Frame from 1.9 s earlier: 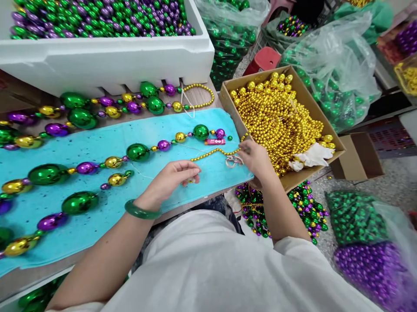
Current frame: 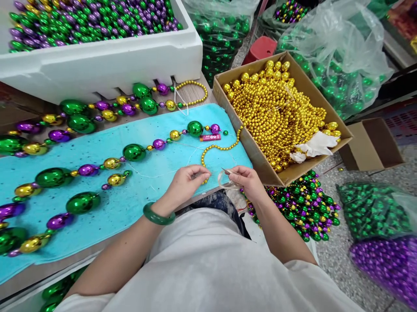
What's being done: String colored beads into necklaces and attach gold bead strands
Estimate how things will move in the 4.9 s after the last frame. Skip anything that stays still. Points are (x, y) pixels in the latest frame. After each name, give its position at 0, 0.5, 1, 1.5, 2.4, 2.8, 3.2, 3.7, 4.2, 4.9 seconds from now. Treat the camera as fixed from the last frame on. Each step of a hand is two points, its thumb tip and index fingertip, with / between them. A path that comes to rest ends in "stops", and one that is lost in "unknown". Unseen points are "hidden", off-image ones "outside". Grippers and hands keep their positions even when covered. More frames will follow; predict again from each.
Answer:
small gold bead strand: (214, 147) (212, 148) (208, 147) (204, 148) (195, 148) (197, 149) (195, 148) (198, 146) (200, 146) (194, 171)
small metal scissors: (227, 178) (226, 165) (230, 164) stops
thin clear beading thread: (151, 179) (151, 179) (197, 150) (191, 149) (182, 158) (176, 160) (179, 168) (184, 165) (186, 165) (188, 163)
left hand: (210, 175)/(210, 176) (195, 175)/(195, 175) (188, 174)/(188, 176) (186, 185)/(187, 186) (156, 169)/(159, 170) (157, 164)/(160, 164) (161, 164)/(161, 162) (172, 166)/(167, 150) (177, 166)/(171, 149) (176, 165)/(172, 149)
right hand: (229, 175)/(229, 175) (222, 161)/(223, 157) (228, 144)/(226, 145) (243, 153)/(241, 156) (175, 176)/(173, 179) (176, 190)/(180, 191) (176, 184)/(175, 186) (171, 163)/(172, 162) (176, 162)/(177, 161) (179, 158)/(178, 158)

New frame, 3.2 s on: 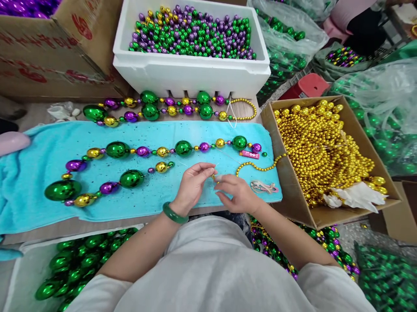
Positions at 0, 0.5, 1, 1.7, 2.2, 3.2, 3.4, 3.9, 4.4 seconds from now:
small gold bead strand: (246, 164) (252, 163) (252, 164) (240, 185) (241, 182) (234, 187) (239, 183) (236, 187) (240, 182)
thin clear beading thread: (214, 173) (223, 172) (226, 173) (228, 172) (234, 172) (234, 166) (235, 168) stops
left hand: (215, 169)/(213, 166) (223, 174)/(218, 157) (227, 175)/(222, 157) (227, 175)/(222, 157) (232, 175)/(230, 174) (234, 167)/(232, 167) (236, 170)/(233, 171) (236, 172)/(233, 174) (234, 175)/(233, 177)
right hand: (219, 190)/(215, 192) (225, 172)/(223, 170) (229, 172)/(227, 170) (232, 169)/(229, 169) (235, 168)/(236, 172) (234, 170)/(230, 172) (234, 166)/(233, 170) (233, 168)/(232, 172) (233, 171)/(234, 173)

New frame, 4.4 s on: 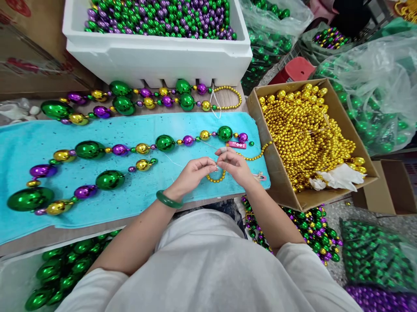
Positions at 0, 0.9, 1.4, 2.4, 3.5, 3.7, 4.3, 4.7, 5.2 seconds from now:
small gold bead strand: (224, 173) (223, 176) (235, 155) (238, 154) (224, 176) (221, 178) (205, 161) (213, 166) (220, 169)
thin clear beading thread: (217, 163) (214, 159) (214, 161) (211, 158) (216, 156) (206, 150) (161, 167) (163, 182) (210, 149)
left hand: (218, 167)/(217, 170) (212, 160)/(210, 163) (213, 162)/(212, 165) (211, 158)/(210, 161) (213, 163)/(211, 166) (201, 158)/(199, 159) (149, 151)/(145, 155) (169, 173)/(163, 178) (201, 162)/(204, 159)
right hand: (216, 163)/(218, 165) (217, 159)/(217, 159) (215, 160)/(216, 162) (214, 162)/(208, 162) (224, 151)/(221, 153) (222, 167)/(211, 165) (235, 163)/(230, 163) (245, 158)/(242, 154) (243, 164)/(236, 160)

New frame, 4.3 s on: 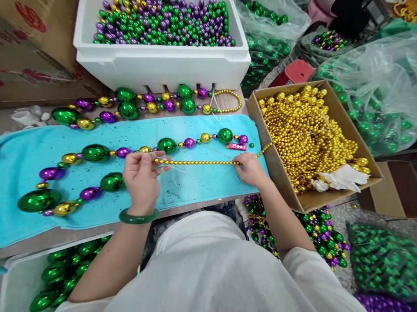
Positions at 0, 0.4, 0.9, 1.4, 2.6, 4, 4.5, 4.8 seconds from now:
small gold bead strand: (205, 163) (213, 167) (220, 171) (224, 176) (264, 152) (205, 179) (213, 164) (213, 164)
thin clear beading thread: (163, 169) (165, 184) (211, 151) (237, 166) (228, 163) (219, 166) (246, 157) (255, 154)
left hand: (152, 153)/(148, 157) (170, 175)/(165, 179) (202, 163)/(205, 161) (241, 165)/(236, 173) (225, 168)/(221, 174) (220, 166)/(218, 172) (182, 167)/(185, 166) (160, 172)/(175, 163)
right hand: (236, 165)/(231, 165) (245, 159)/(242, 156) (243, 166)/(236, 162) (241, 166)/(238, 167) (235, 158)/(233, 162) (221, 166)/(218, 168) (251, 157)/(250, 159) (258, 157)/(257, 157)

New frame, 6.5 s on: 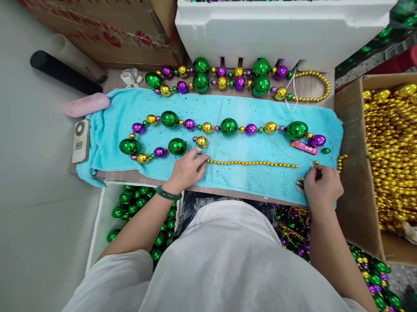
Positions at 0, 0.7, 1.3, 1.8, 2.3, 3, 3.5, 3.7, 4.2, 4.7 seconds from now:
left hand: (204, 163)/(208, 158) (214, 163)/(216, 160) (211, 164)/(211, 158) (218, 166)/(219, 158) (225, 167)/(225, 159) (233, 163)/(233, 162) (239, 164)/(239, 162) (234, 164)/(235, 160) (240, 163)/(242, 162) (253, 164)/(252, 162)

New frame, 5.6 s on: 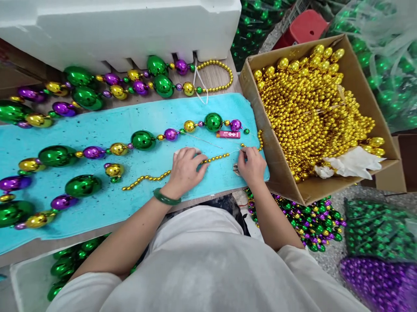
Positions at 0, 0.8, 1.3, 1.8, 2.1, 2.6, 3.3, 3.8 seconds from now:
small gold bead strand: (168, 173) (173, 172) (175, 171) (150, 185) stops
small metal scissors: (237, 169) (237, 169) (237, 169) (237, 169) (239, 170) (244, 158) (224, 171) (227, 171)
thin clear beading thread: (235, 153) (234, 153) (235, 153) (233, 152) (225, 154) (218, 152) (220, 150) (219, 159)
left hand: (207, 164)/(206, 160) (207, 161)/(209, 158) (216, 160)/(216, 154) (233, 155)/(232, 157) (226, 154)/(224, 155) (218, 154)/(215, 159) (214, 153)/(212, 157) (218, 160)/(219, 163)
right hand: (242, 152)/(240, 153) (241, 152)/(239, 153) (241, 152)/(239, 153) (236, 152)/(234, 155) (242, 166)/(241, 159) (246, 164)/(247, 164) (227, 166)/(217, 169) (228, 167)/(221, 169)

